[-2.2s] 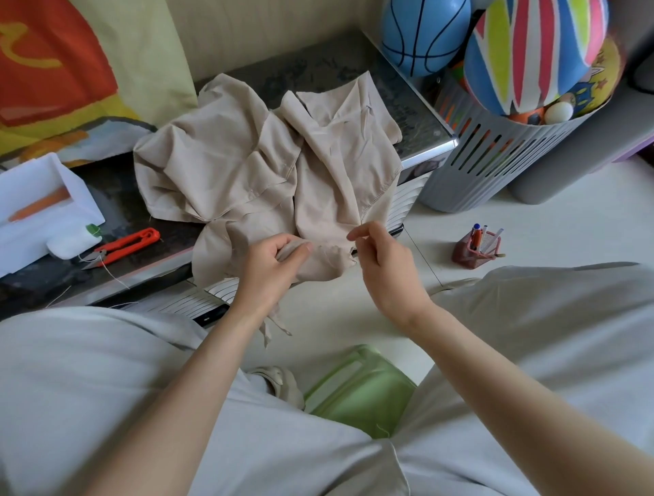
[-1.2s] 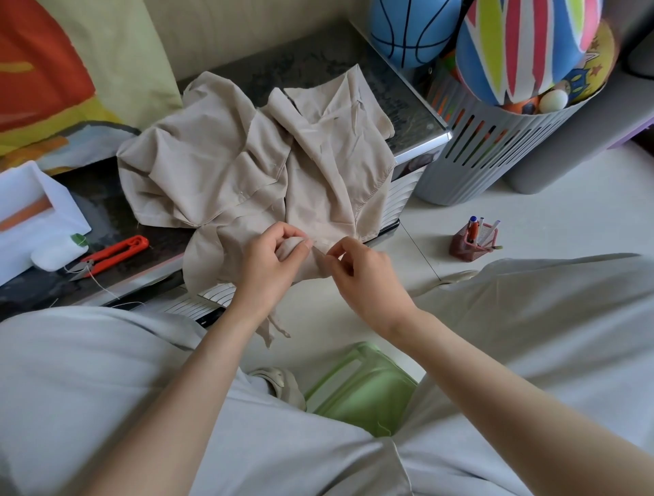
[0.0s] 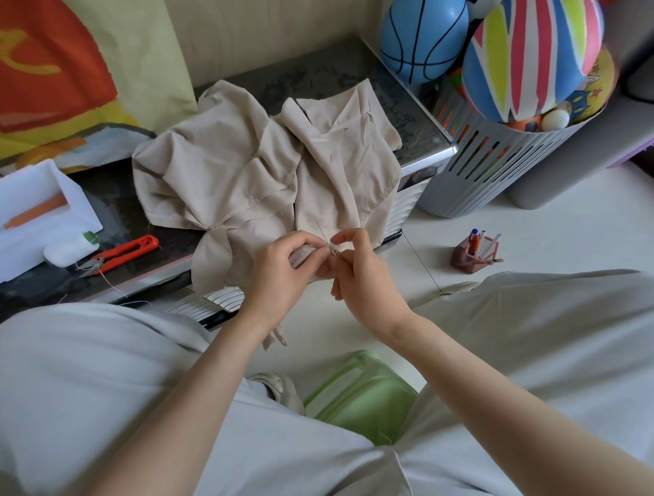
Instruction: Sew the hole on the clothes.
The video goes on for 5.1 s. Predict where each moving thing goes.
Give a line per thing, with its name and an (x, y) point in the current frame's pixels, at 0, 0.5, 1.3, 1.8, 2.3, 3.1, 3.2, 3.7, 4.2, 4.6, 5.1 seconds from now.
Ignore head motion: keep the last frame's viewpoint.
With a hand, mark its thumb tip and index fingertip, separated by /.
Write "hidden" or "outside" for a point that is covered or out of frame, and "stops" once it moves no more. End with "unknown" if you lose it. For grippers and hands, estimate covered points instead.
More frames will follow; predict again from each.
beige garment: (280, 186) (279, 187) (278, 188) (279, 188) (278, 190) (274, 196) (276, 198) (276, 209) (273, 212) stops
sewing needle with thread: (324, 235) (335, 246) (331, 239) (398, 185) (385, 219) (419, 118) (428, 120) (397, 236) (351, 259) (368, 257) (380, 263)
left hand: (325, 249)/(328, 251) (324, 249)/(329, 251) (321, 251)/(322, 249) (314, 253)/(317, 253) (314, 252)/(317, 254) (312, 260)/(316, 258) (313, 261)/(316, 259) (309, 262)/(313, 270) (307, 275)/(312, 280) (301, 280)/(303, 283) (319, 318)/(318, 318)
right hand: (336, 257)/(333, 244) (336, 223)/(332, 261) (331, 233)/(322, 241) (392, 190)/(374, 198) (390, 208)/(378, 230) (414, 118)/(386, 147) (424, 123)/(392, 149) (416, 233)/(393, 247) (335, 285)/(331, 262) (346, 272)/(352, 282) (361, 286)/(354, 277)

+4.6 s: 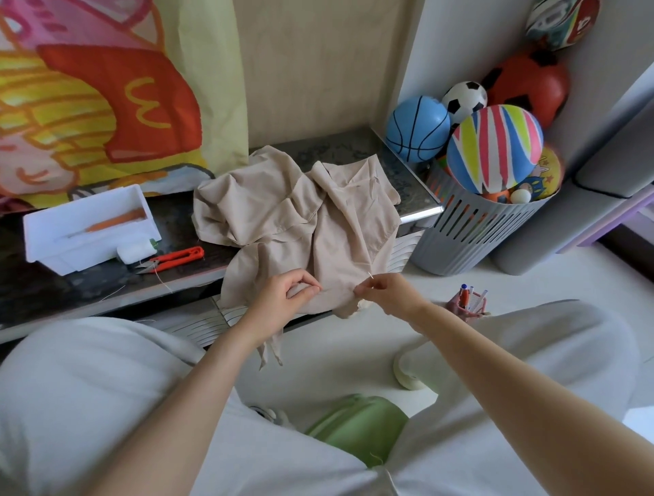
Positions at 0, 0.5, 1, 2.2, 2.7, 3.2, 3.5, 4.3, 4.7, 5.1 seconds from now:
sewing needle with thread: (372, 277) (381, 282) (337, 307) (347, 296) (338, 292) (321, 296) (316, 297) (314, 299) (316, 299) (314, 294)
left hand: (318, 288)/(319, 291) (329, 323)/(328, 323) (319, 321)/(319, 320) (309, 302)/(311, 300) (309, 306)/(314, 305) (306, 295)/(306, 298) (303, 293)/(306, 295) (307, 295)/(309, 296) (310, 296)/(315, 296) (309, 293)/(313, 292)
right hand: (354, 288)/(358, 297) (366, 301)/(360, 293) (323, 312)/(326, 313) (328, 306)/(335, 310) (347, 290)/(324, 283) (330, 293)/(321, 298) (326, 293)/(318, 299) (324, 298)/(318, 290) (320, 303)/(322, 289) (314, 298)/(325, 288)

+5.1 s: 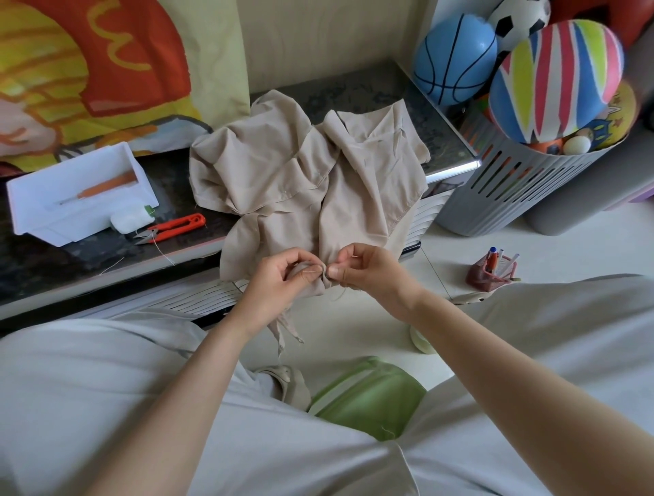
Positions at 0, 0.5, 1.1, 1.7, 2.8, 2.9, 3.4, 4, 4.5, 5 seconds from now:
sewing needle with thread: (326, 269) (327, 263) (330, 251) (343, 245) (365, 268) (360, 260) (372, 240) (361, 265) (357, 264) (369, 282)
right hand: (327, 273)/(339, 263) (327, 269)/(332, 263) (330, 269)/(328, 267) (338, 243)/(339, 250) (334, 276)/(339, 288) (344, 262)/(346, 274) (364, 249)/(366, 256) (337, 282)/(341, 271) (335, 269)/(342, 282) (358, 293)/(357, 290)

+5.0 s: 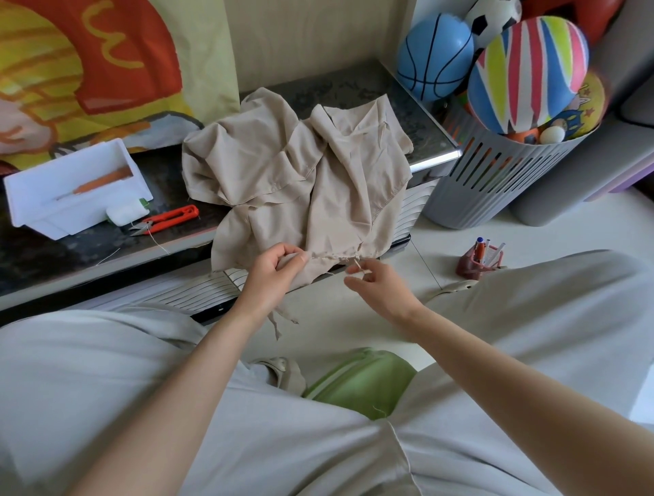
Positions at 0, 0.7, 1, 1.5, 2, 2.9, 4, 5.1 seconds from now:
sewing needle with thread: (358, 265) (348, 244) (354, 245) (354, 252) (344, 250) (314, 268) (308, 260) (302, 256)
left hand: (306, 253)/(308, 258) (289, 270)/(302, 260) (261, 263)/(286, 262) (319, 265)/(318, 262) (307, 260)/(307, 267) (307, 260)/(304, 263) (300, 259)/(297, 261) (294, 252)/(296, 252)
right hand: (347, 276)/(346, 273) (329, 250)/(339, 262) (335, 250)/(345, 262) (334, 259)/(344, 268) (354, 252)/(341, 246) (327, 271)/(326, 276) (316, 262)/(318, 267) (311, 261)/(298, 257)

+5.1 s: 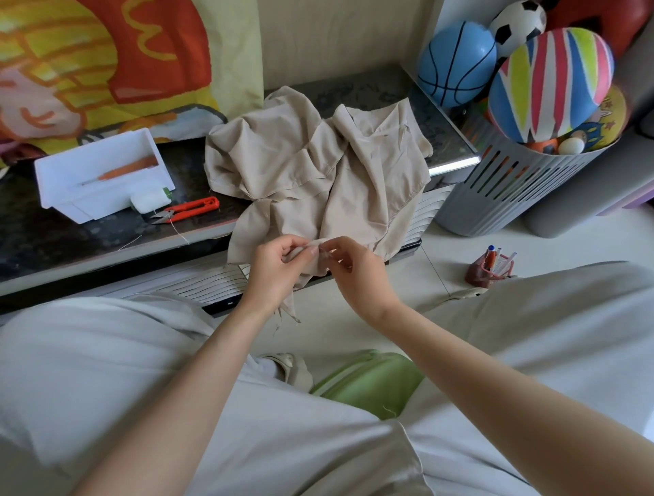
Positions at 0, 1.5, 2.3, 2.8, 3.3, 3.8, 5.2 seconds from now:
sewing needle with thread: (321, 252) (331, 240) (363, 220) (373, 254) (433, 244) (497, 235) (371, 238)
left hand: (313, 248)/(316, 247) (329, 258)/(331, 264) (341, 268)/(339, 269) (345, 263)/(341, 264) (338, 264)/(339, 265) (325, 264)/(326, 268) (341, 264)/(339, 270)
right hand: (329, 258)/(317, 253) (328, 270)/(326, 276) (367, 217)/(360, 220) (383, 253)/(376, 261) (444, 246)/(430, 242) (495, 248)/(481, 239) (358, 240)/(360, 251)

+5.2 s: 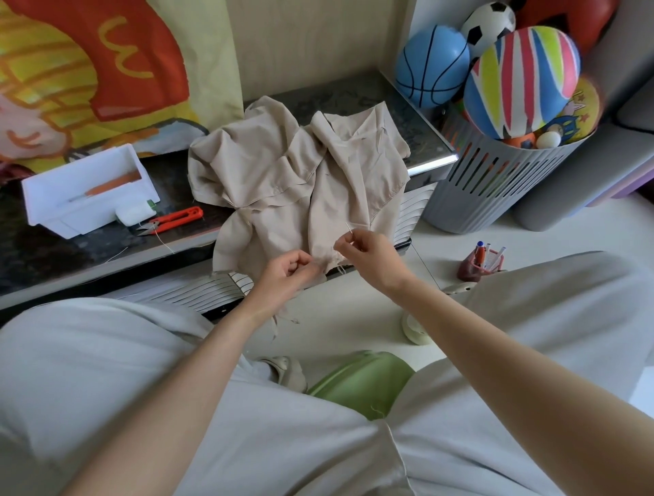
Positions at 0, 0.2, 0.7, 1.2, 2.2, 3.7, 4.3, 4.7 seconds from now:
sewing needle with thread: (348, 239) (333, 239) (355, 232) (342, 226) (357, 233) (326, 253) (336, 257) (323, 257)
left hand: (321, 266)/(320, 272) (329, 267)/(325, 274) (296, 282)/(305, 279) (332, 268)/(329, 271) (320, 252)/(323, 251) (313, 251)/(319, 248) (312, 250)/(317, 250) (314, 252)/(319, 254)
right hand: (336, 241)/(339, 252) (327, 239)/(326, 249) (346, 231)/(346, 235) (330, 223)/(331, 229) (362, 232)/(348, 237) (339, 258)/(332, 263) (338, 259)/(332, 266) (336, 263)/(326, 268)

